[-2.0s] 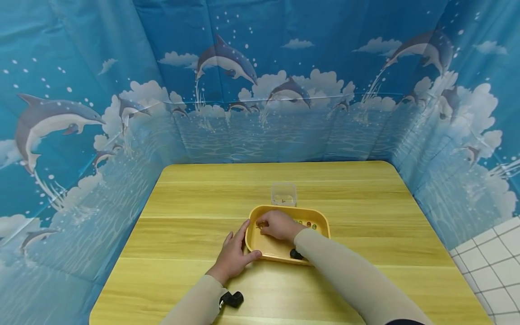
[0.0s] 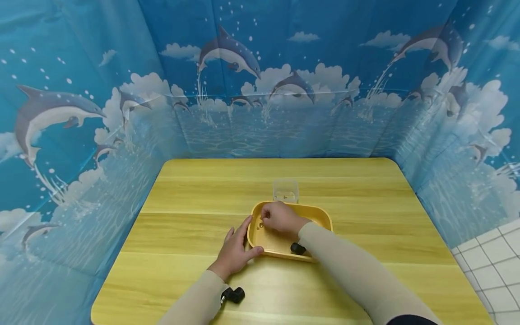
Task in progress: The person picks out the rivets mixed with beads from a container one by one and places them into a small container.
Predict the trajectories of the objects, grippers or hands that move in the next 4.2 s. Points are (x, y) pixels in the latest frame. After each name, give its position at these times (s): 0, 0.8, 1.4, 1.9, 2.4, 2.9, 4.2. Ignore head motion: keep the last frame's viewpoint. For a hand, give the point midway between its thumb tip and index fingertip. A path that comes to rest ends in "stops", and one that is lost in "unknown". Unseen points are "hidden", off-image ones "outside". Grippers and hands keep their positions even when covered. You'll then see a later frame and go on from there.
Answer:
small metal rivet: (262, 219) (278, 198) (286, 189) (287, 186) hidden hidden hidden
right hand: (272, 221) (286, 199) (293, 189) (294, 186) (294, 186) (292, 186) (271, 214)

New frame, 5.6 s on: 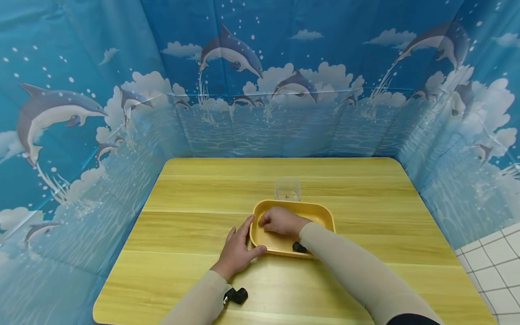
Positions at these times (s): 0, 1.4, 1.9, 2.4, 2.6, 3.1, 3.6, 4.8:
right hand: (269, 228) (269, 228) (269, 228) (269, 228) (269, 228) (269, 228) (269, 225) (278, 209)

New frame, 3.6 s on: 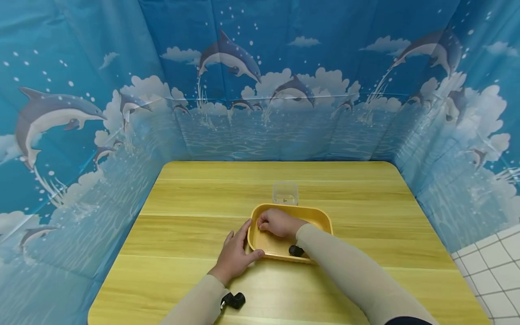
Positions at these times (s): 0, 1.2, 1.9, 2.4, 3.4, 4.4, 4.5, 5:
small metal rivet: hidden (269, 212) (281, 191) (285, 188) (287, 188) hidden hidden hidden
right hand: (267, 229) (276, 212) (288, 192) (292, 188) (293, 188) (294, 186) (294, 186) (289, 190)

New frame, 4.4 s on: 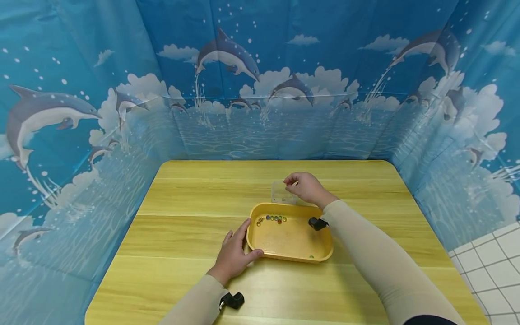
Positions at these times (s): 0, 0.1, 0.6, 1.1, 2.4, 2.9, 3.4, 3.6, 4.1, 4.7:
right hand: (293, 186) (293, 186) (288, 190) (279, 207) (268, 229) (269, 231) stops

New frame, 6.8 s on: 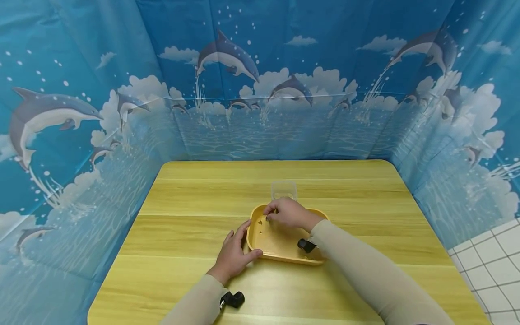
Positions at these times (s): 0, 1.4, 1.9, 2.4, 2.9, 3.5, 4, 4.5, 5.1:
small metal rivet: (266, 217) (286, 184) hidden hidden hidden hidden hidden hidden hidden
right hand: (274, 216) (293, 184) (293, 182) (292, 181) (292, 181) (285, 184) (277, 194) (272, 204) (269, 218)

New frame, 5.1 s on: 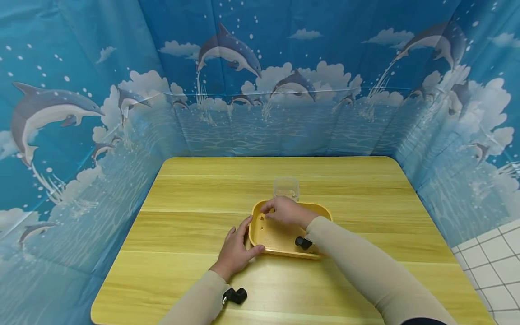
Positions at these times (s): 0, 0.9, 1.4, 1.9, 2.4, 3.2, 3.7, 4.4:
right hand: (271, 215) (267, 225) (268, 227) stops

